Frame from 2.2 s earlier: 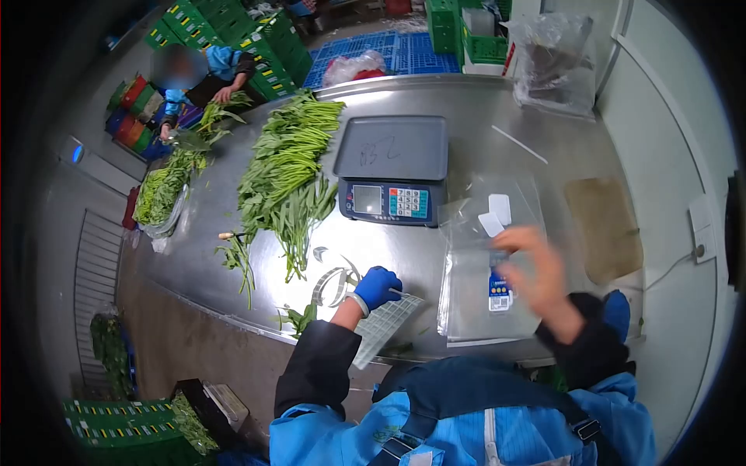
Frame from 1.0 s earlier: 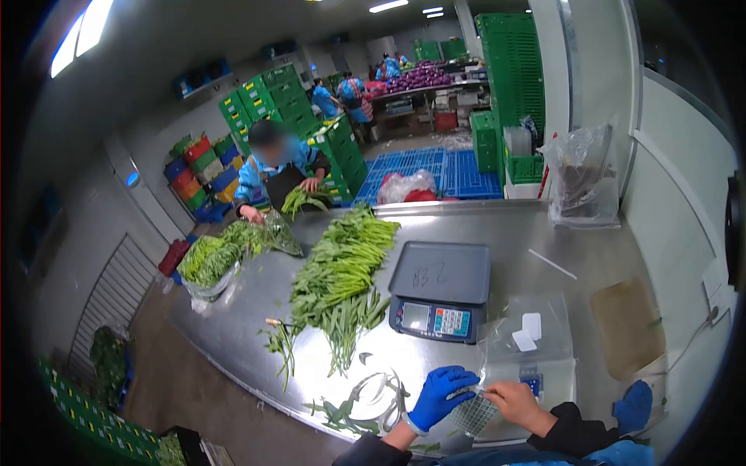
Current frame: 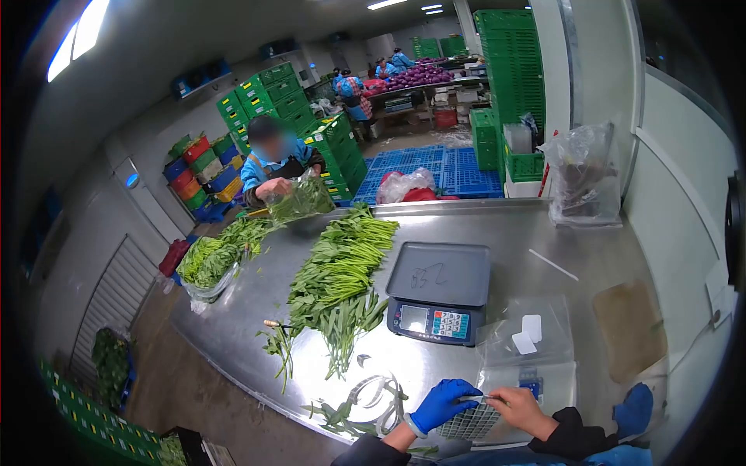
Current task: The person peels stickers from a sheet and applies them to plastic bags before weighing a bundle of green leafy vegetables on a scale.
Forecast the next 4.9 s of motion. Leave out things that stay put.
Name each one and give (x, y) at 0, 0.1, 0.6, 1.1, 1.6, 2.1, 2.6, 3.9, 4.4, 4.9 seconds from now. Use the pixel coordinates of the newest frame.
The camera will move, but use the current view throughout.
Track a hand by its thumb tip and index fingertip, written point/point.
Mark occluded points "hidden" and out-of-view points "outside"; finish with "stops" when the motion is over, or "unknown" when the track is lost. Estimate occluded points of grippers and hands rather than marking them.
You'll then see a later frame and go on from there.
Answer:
sticker sheet: (470, 419) (470, 420) (475, 414) (452, 400) (435, 408) stops
bag of leafy greens: (302, 202) (302, 202) (302, 202) (302, 202) (302, 202) (302, 202) (419, 181) (449, 261) (464, 278) (486, 284)
left hand: (474, 404)/(474, 392) (476, 405)/(476, 393) (476, 399)/(481, 387) (450, 364)/(450, 350) (372, 262)/(362, 258) (392, 241)/(380, 245) (389, 216)/(384, 214) (409, 308)/(418, 307) (459, 334)/(458, 327) (455, 338)/(456, 331)
right hand: (488, 403)/(491, 398) (488, 404)/(491, 398) (489, 400)/(492, 395) (489, 373)/(492, 356) (494, 364)/(494, 360) (493, 346)/(492, 344) (479, 354)/(477, 349) (473, 359)/(473, 353) (475, 327)/(473, 322) (510, 297)/(512, 289)

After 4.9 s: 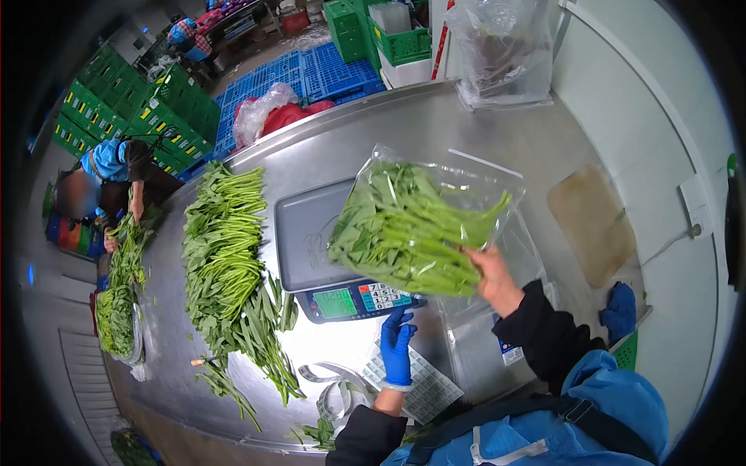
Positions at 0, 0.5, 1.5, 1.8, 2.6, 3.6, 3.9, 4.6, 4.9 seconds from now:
sticker sheet: (420, 384) (420, 384) (407, 382) (410, 382) (465, 407) (498, 417) (493, 407) (489, 415) (481, 413)
bag of leafy greens: (417, 231) (444, 126) stops
left hand: (406, 326)/(402, 311) (402, 336)/(401, 327) (379, 349)/(368, 330) (379, 354)/(375, 333) (430, 415)/(414, 390) (497, 409)/(497, 401) (492, 409)/(492, 405) (487, 415)/(484, 416) (487, 426)/(489, 414)
right hand: (464, 248)/(460, 233) (473, 202)/(470, 197) (602, 328)/(608, 320) (599, 324)/(602, 322) (480, 400)/(480, 393) (521, 402)/(524, 392) (528, 409)/(529, 399) (527, 414)/(527, 403) (515, 413)/(517, 405)

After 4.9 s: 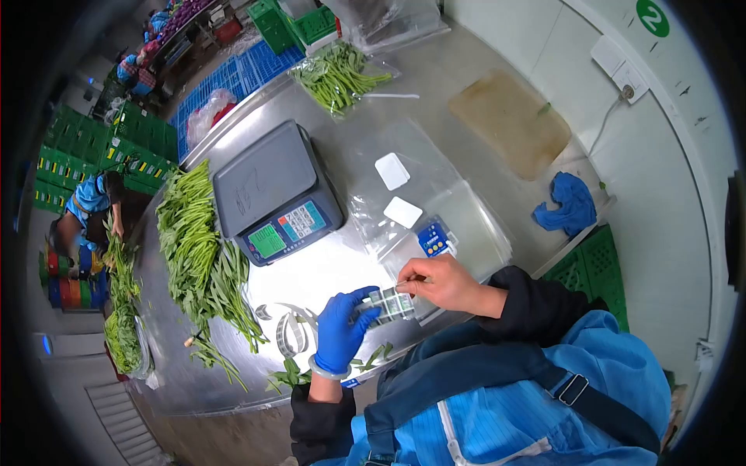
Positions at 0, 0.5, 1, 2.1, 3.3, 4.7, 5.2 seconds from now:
sticker sheet: (386, 306) (384, 324) (395, 325) (346, 315) stops
clear labelled plastic bag: (442, 248) (442, 248) (442, 248) (443, 244) (396, 182) (398, 181) hidden
clear labelled plastic bag: hidden hidden hidden hidden (440, 248) (432, 246) (401, 209)
left hand: (376, 310)/(372, 295) (373, 308)/(369, 303) (382, 309)/(381, 302) (408, 289)/(409, 282) (382, 252)/(380, 248) (419, 292)/(419, 278) (330, 251)/(332, 248)
right hand: (399, 291)/(403, 284) (399, 291)/(397, 276) (407, 298)/(402, 292) (438, 243)/(442, 245) (425, 233)/(430, 226) (419, 229)/(413, 220) (439, 209)/(443, 192)

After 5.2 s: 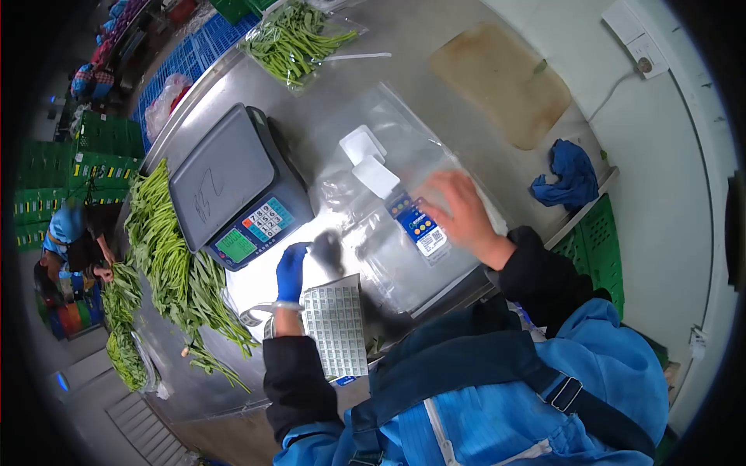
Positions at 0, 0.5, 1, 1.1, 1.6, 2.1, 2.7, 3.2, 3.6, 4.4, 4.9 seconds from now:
sticker sheet: (335, 326) (350, 321) (378, 319) (376, 315) (372, 324) (373, 340) (326, 315) stops
clear labelled plastic bag: (379, 198) (374, 164) (374, 164) (374, 164) (374, 164) (374, 164) (374, 164) hidden hidden hidden hidden
clear labelled plastic bag: hidden (430, 239) (430, 239) (430, 239) (430, 239) (430, 239) (430, 239) (380, 203) (385, 204) (369, 170) (369, 170)
left hand: (304, 251)/(306, 246) (327, 314)/(319, 310) (333, 312)/(324, 301) (330, 309)/(325, 298) (336, 308)/(331, 298) (337, 296)/(336, 289) (405, 278)/(402, 270) (316, 223)/(321, 216) (403, 279)/(399, 257) (391, 260)/(392, 255) (396, 268)/(388, 261)
right hand: (425, 208)/(430, 186) (358, 306)/(348, 282) (384, 290)/(413, 284) (387, 289)/(419, 284) (390, 293)/(387, 260) (379, 309)/(378, 296) (407, 222)/(414, 219) (416, 235)/(418, 230) (411, 215)/(418, 207) (425, 225)/(428, 214) (407, 221)/(406, 212)

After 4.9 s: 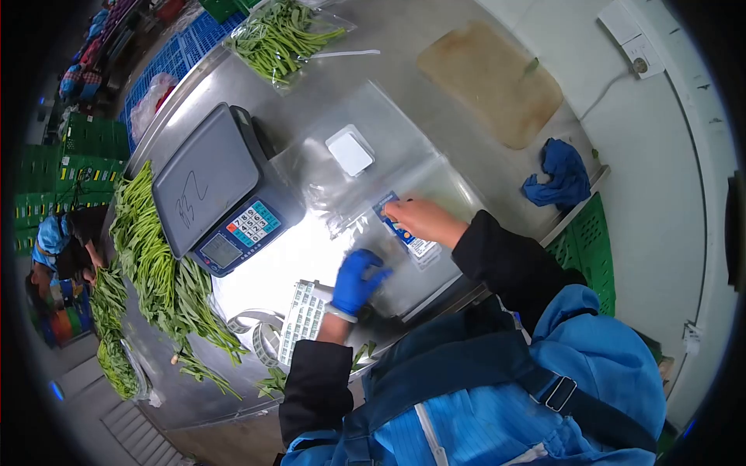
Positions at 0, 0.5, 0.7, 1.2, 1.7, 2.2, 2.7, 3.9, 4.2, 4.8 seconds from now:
sticker sheet: (307, 323) (307, 323) (307, 323) (307, 323) (307, 323) (307, 323) (336, 333) (375, 344) (381, 343) (352, 321)
clear labelled plastic bag: (414, 239) (375, 214) (357, 174) (359, 163) (359, 163) hidden hidden hidden hidden hidden
clear labelled plastic bag: hidden hidden (413, 241) (411, 236) (414, 238) (372, 206) (363, 167) stops
left hand: (386, 273)/(378, 265) (303, 229)/(308, 221) (309, 237)/(313, 233) (373, 259)/(377, 257) (381, 271)/(380, 266) (312, 233)/(320, 229) (305, 291)/(301, 276) (341, 293)/(344, 285) (341, 283)/(338, 292) (399, 278)/(397, 270)
right hand: (397, 224)/(395, 214) (409, 220)/(412, 212) (397, 225)/(395, 215) (396, 206)/(401, 203) (394, 220)/(385, 212) (416, 190)/(415, 177) (346, 300)/(343, 277) (359, 294)/(363, 287) (361, 291)/(365, 284) (399, 208)/(409, 202)

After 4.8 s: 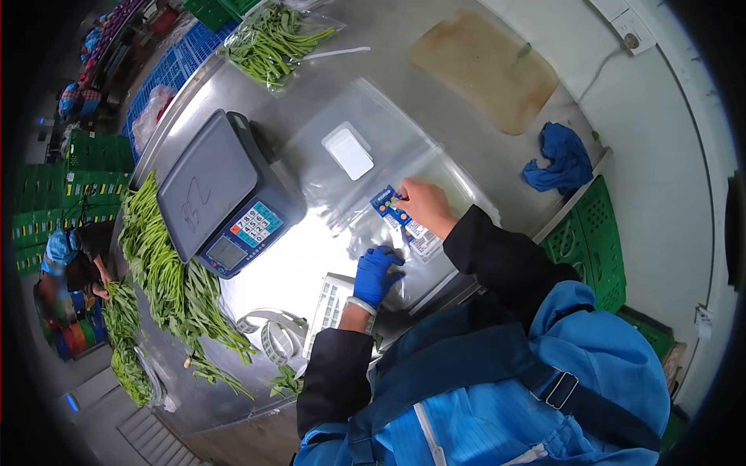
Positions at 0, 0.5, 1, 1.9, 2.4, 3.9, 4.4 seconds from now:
sticker sheet: (331, 315) (331, 315) (331, 315) (331, 315) (356, 335) (364, 307) (340, 314)
clear labelled plastic bag: (410, 230) (355, 171) (367, 164) stops
clear labelled plastic bag: hidden hidden (412, 227) (422, 239) stops
left hand: (402, 271)/(399, 263) (275, 223)/(280, 216) (387, 256)/(386, 256) (394, 264)/(395, 248) (350, 304)/(347, 292) (335, 286)/(337, 278) (316, 271)/(300, 257)
right hand: (397, 201)/(408, 194) (398, 203)/(404, 196) (401, 196)/(409, 185) (432, 273)/(423, 239) (401, 305)/(389, 273) (367, 280)/(366, 267) (406, 213)/(410, 214)

